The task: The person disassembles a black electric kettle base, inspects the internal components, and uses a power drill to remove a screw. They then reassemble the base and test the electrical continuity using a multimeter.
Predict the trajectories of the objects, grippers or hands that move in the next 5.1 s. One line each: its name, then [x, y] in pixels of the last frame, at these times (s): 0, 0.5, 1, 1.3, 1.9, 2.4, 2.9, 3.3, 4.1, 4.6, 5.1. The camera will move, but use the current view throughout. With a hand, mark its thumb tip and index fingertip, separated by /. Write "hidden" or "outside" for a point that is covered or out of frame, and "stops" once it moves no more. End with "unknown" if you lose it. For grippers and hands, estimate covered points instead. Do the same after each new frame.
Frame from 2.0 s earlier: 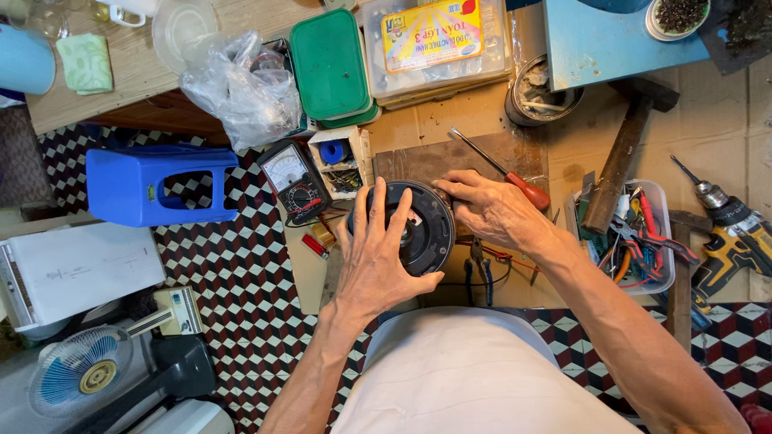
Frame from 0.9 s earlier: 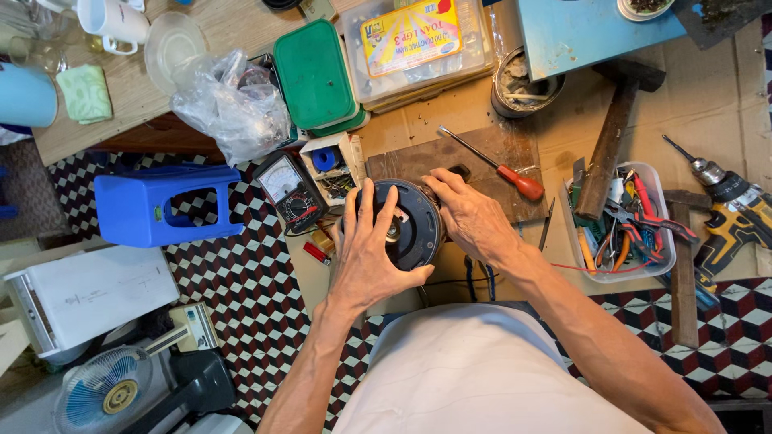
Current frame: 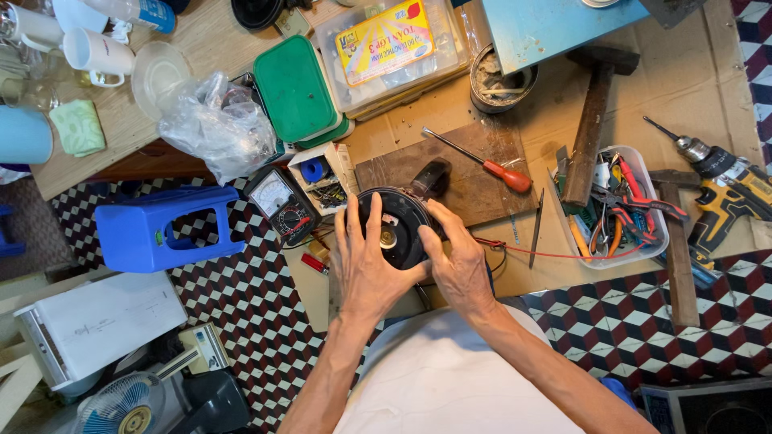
dark electric kettle with black base: [396, 227] [407, 241] stops
left hand: [428, 263]/[374, 193] [399, 236]/[366, 200] [401, 243]/[367, 207] [401, 246]/[363, 205] [399, 245]/[367, 205] [398, 243]/[368, 204] [401, 241]/[380, 197] stops
right hand: [426, 232]/[431, 204] [440, 217]/[442, 197] [423, 224]/[440, 203] [422, 225]/[438, 197] [418, 244]/[440, 200] stops

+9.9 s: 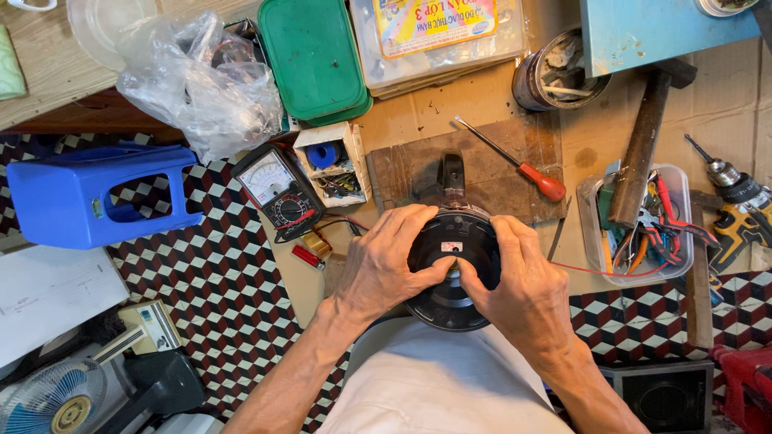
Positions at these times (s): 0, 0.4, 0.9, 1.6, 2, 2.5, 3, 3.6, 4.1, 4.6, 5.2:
left hand: [447, 260]/[431, 208] [447, 259]/[432, 208] [447, 260]/[431, 209] [445, 260]/[427, 215] [446, 261]/[428, 214] [444, 261]/[428, 211] [445, 261]/[428, 212] [420, 233]/[422, 211] [413, 227]/[414, 218] [406, 282]/[395, 230] [405, 282]/[394, 229]
right hand: [463, 263]/[497, 216] [464, 261]/[496, 216] [463, 260]/[493, 215] [461, 265]/[488, 214] [463, 264]/[487, 212] [462, 266]/[490, 215] [462, 265]/[493, 216] [459, 263]/[487, 216] [475, 249]/[493, 215] [479, 250]/[493, 220] [489, 247]/[497, 216]

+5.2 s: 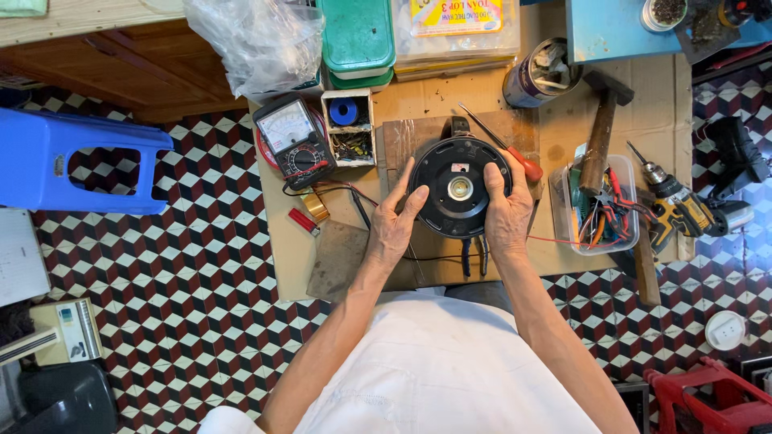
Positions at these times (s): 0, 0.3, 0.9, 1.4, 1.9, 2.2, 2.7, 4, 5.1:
dark electric kettle with black base: [460, 186] [454, 185] [505, 181] [519, 176] [517, 174] [511, 175] [501, 183] [474, 139] [478, 145]
left hand: [424, 190]/[411, 160] [419, 188]/[406, 167] [483, 194]/[451, 165] [579, 206]/[530, 155] [586, 203]/[555, 157] [575, 198]/[561, 166] [485, 177]/[482, 153] [474, 151]/[462, 143] [462, 132]/[456, 126]
right hand: [492, 168]/[495, 153] [485, 164]/[481, 147] [535, 162]/[526, 148] [588, 158]/[571, 153] [589, 165]/[575, 161] [587, 171]/[576, 172] [542, 195]/[544, 193] [505, 154]/[509, 140] [504, 123]/[500, 115]

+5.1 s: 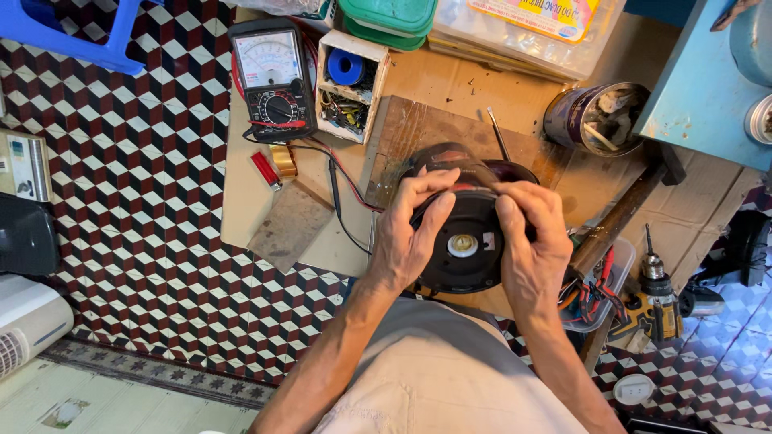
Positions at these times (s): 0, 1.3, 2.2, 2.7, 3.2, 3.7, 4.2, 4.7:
dark electric kettle with black base: [458, 221] [454, 218] [458, 225] [455, 222] [455, 225] [454, 237] [456, 227] [445, 224]
left hand: [444, 201]/[443, 185] [444, 224]/[398, 168] [449, 230]/[398, 173] [424, 214]/[396, 170] [451, 208]/[419, 169] [429, 264]/[429, 243] [450, 213]/[450, 165] [456, 185]/[451, 151]
right hand: [502, 207]/[503, 191] [488, 161]/[484, 156] [469, 219]/[512, 175] [484, 216]/[506, 175] [483, 218]/[504, 181] [483, 275]/[508, 249] [489, 221]/[526, 182] [482, 229]/[503, 199]

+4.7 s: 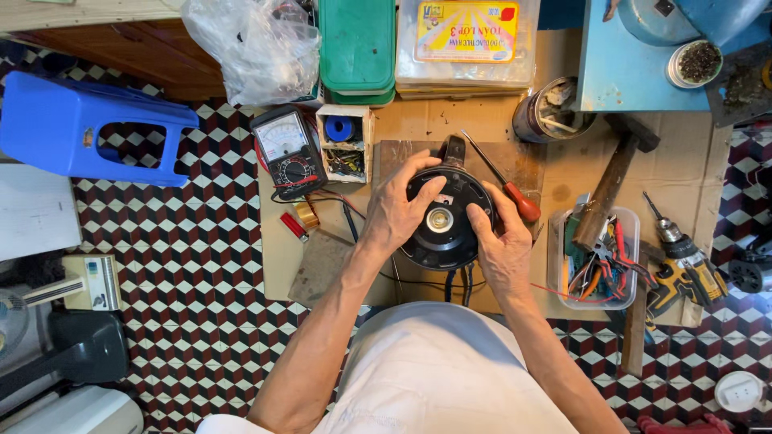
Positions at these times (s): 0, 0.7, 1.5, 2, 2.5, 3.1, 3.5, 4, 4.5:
dark electric kettle with black base: [443, 213] [453, 207] [460, 191] [461, 181] [465, 202] [452, 214] stops
small screw: hidden hidden hidden hidden [533, 185] [472, 200] [463, 199] [456, 198] hidden
left hand: [440, 179]/[430, 158] [454, 173]/[459, 159] [456, 160]/[462, 144] [455, 149]/[460, 135] [462, 159]/[466, 143] [426, 205]/[422, 166] stops
right hand: [472, 209]/[483, 185] [469, 186]/[472, 163] [479, 122]/[480, 113] [454, 110]/[459, 104] [545, 189]/[543, 180] [478, 207]/[475, 200] [466, 209]/[469, 199] [457, 205]/[462, 196] [454, 217]/[458, 196]

